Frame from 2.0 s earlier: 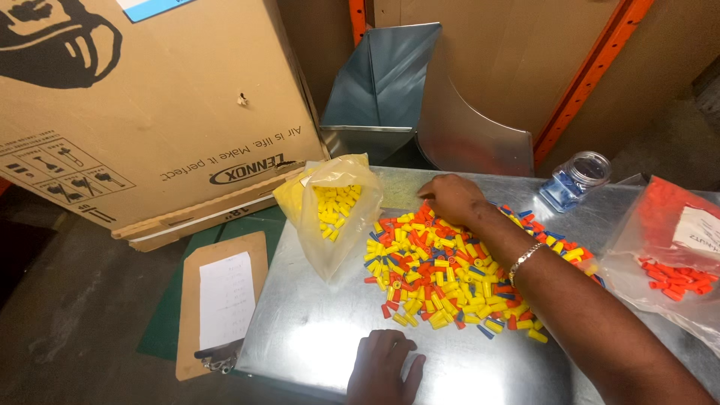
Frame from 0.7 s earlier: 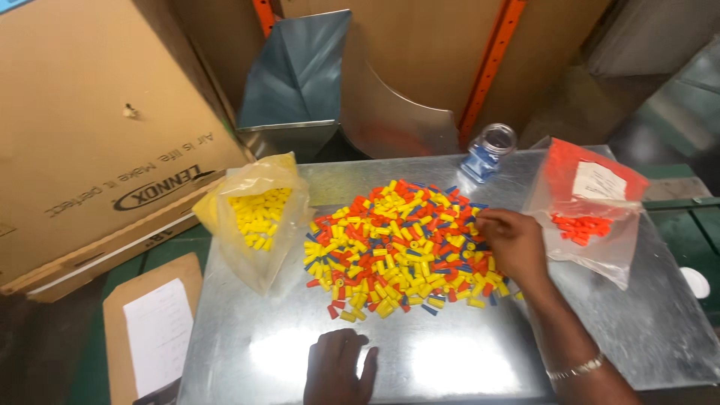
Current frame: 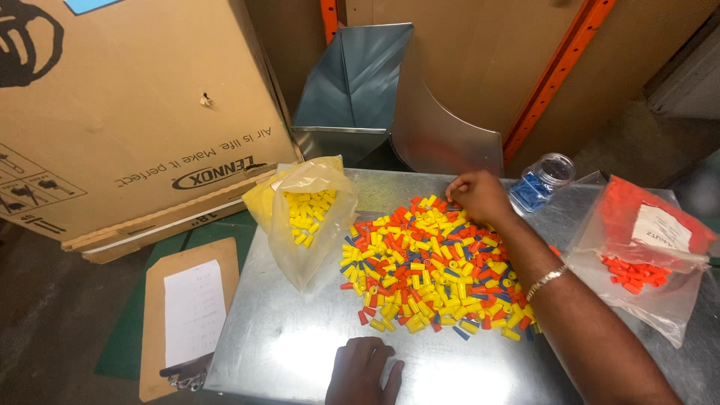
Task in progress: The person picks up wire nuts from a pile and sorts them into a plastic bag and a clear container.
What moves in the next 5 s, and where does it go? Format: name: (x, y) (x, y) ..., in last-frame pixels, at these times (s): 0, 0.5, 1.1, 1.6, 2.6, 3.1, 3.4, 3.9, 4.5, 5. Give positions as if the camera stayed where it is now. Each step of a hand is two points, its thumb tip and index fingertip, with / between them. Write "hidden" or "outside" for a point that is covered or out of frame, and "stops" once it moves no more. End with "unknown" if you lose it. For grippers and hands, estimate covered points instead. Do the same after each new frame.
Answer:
orange wire nut: (451, 198) (576, 273) hidden hidden hidden hidden hidden hidden hidden hidden
blue wire nut: hidden hidden (504, 214) (476, 209) (563, 158) hidden hidden hidden hidden hidden
blue wire nut: hidden hidden hidden hidden (505, 221) (505, 221) (477, 203) (591, 162) hidden hidden
yellow wire nut: hidden hidden hidden hidden hidden hidden hidden hidden (459, 217) (409, 224)
right hand: (451, 194)/(446, 199) (586, 270)/(585, 265) (549, 250)/(546, 239) (479, 209)/(474, 206) (566, 158)/(559, 158) (469, 201)/(459, 198) (468, 203)/(462, 197) (570, 162)/(570, 158) (460, 219)/(458, 217) (412, 215)/(409, 223)

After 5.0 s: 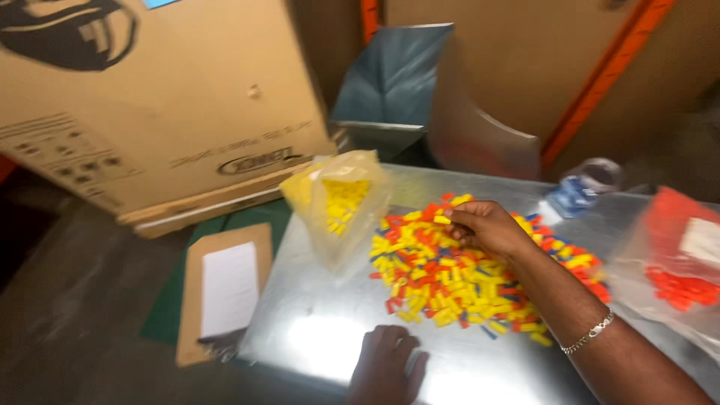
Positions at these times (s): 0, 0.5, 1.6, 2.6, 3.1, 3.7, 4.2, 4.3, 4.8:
yellow wire nut: hidden hidden hidden hidden (463, 198) (388, 228) hidden hidden hidden
right hand: (445, 211)/(442, 219) (369, 213)/(363, 210) (489, 213)/(482, 214) (527, 218)/(523, 211) (464, 200)/(464, 198) (396, 227)/(393, 230) (397, 207)/(391, 207) (424, 193)/(420, 192) (466, 198)/(455, 193)

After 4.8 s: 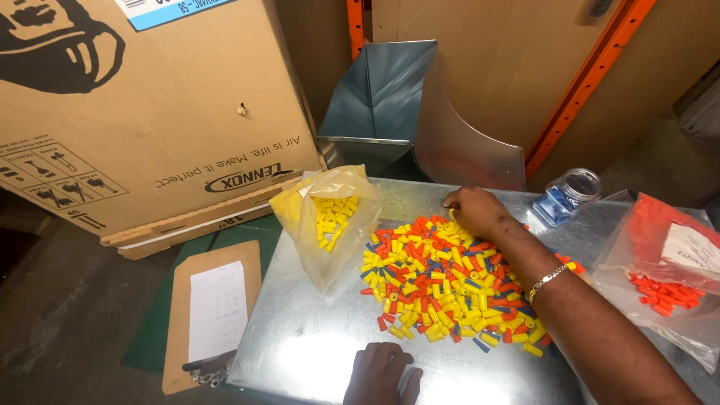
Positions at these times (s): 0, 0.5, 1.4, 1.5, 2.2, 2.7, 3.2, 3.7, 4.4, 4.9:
yellow wire nut: (452, 213) (458, 205) (487, 230) (516, 252) (660, 295) (398, 243) hidden hidden hidden hidden
orange wire nut: hidden hidden (488, 218) (517, 240) (674, 305) hidden hidden hidden hidden hidden
orange wire nut: hidden hidden hidden hidden hidden hidden hidden (456, 215) (510, 249) (686, 296)
right hand: (455, 211)/(444, 206) (456, 209)/(448, 211) (492, 220)/(484, 217) (520, 243)/(512, 239) (671, 285)/(668, 285) (400, 229)/(397, 230) (406, 216)/(402, 213) (460, 215)/(449, 214) (509, 246)/(504, 244) (684, 294)/(686, 294)

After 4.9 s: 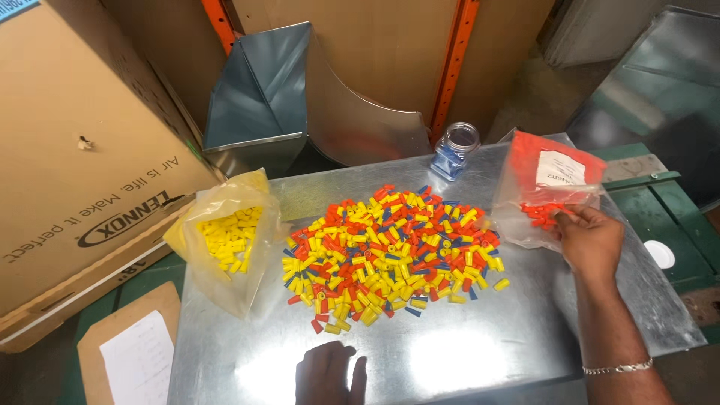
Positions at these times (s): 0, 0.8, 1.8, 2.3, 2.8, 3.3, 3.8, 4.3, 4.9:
orange wire nut: hidden (379, 195) (533, 234) hidden hidden hidden hidden hidden hidden
yellow wire nut: hidden hidden hidden hidden hidden (365, 204) (317, 222) hidden hidden
left hand: (362, 363)/(353, 352) (362, 363)/(352, 353) (363, 364)/(354, 352) (364, 363)/(353, 352) (361, 218)/(357, 205) (371, 211)/(363, 204) (312, 217)/(318, 218) (277, 227)/(267, 209) (345, 208)/(344, 203)
right hand: (555, 213)/(556, 212) (383, 186)/(376, 185) (537, 232)/(535, 229) (539, 245)/(538, 239) (517, 308)/(521, 287) (518, 319)/(522, 304) (511, 314)/(517, 299) (513, 315)/(518, 299) (517, 318)/(520, 304)

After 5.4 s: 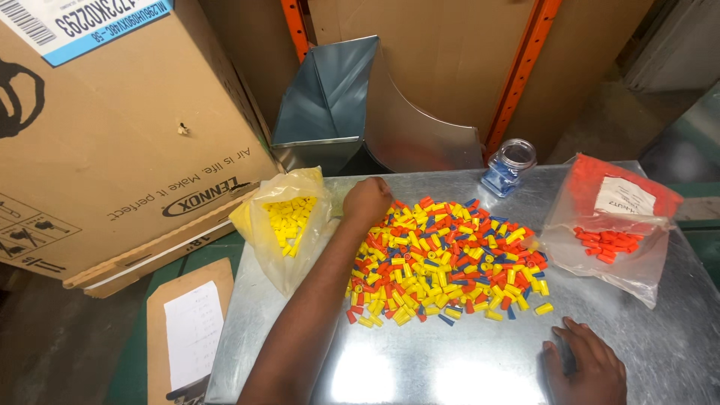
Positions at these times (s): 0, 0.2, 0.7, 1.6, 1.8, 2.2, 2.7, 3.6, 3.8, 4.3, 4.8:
orange wire nut: (393, 202) (409, 201) (602, 258) hidden hidden hidden hidden hidden hidden hidden hidden
orange wire nut: hidden hidden hidden (404, 204) (404, 203) (411, 189) (586, 250) hidden hidden hidden hidden
yellow wire nut: hidden hidden hidden hidden hidden hidden hidden hidden (420, 215) (416, 202) (293, 210)
left hand: (392, 198)/(389, 196) (409, 193)/(413, 198) (610, 253)/(597, 259) (399, 207)/(410, 199) (402, 208)/(406, 201) (412, 191)/(418, 191) (590, 252)/(579, 246) (419, 217)/(427, 207) (417, 219)/(424, 208) (418, 200)/(418, 199) (304, 221)/(297, 211)

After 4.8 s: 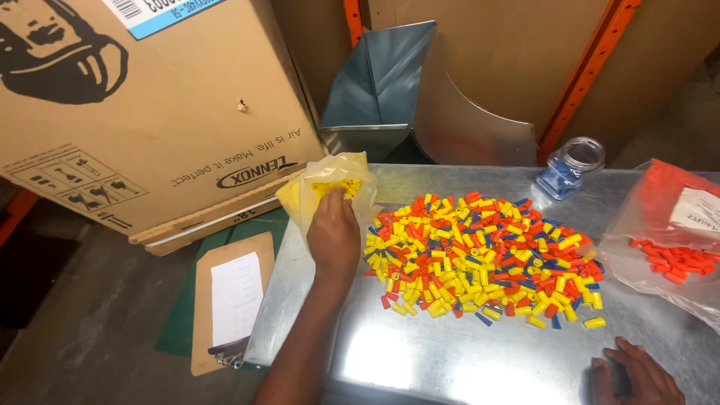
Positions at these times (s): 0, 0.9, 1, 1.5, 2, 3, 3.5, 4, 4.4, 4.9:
yellow wire nut: hidden (453, 201) (453, 201) (449, 203) (434, 207) hidden hidden hidden hidden hidden
yellow wire nut: hidden hidden hidden hidden hidden hidden (435, 191) (477, 200) (351, 212) hidden
left hand: (351, 203)/(344, 192) (460, 206)/(449, 195) (461, 205)/(452, 196) (458, 209)/(450, 196) (439, 216)/(435, 199) (428, 203)/(431, 183) (440, 196)/(439, 193) (478, 200)/(480, 200) (366, 206)/(361, 202) (421, 203)/(419, 191)

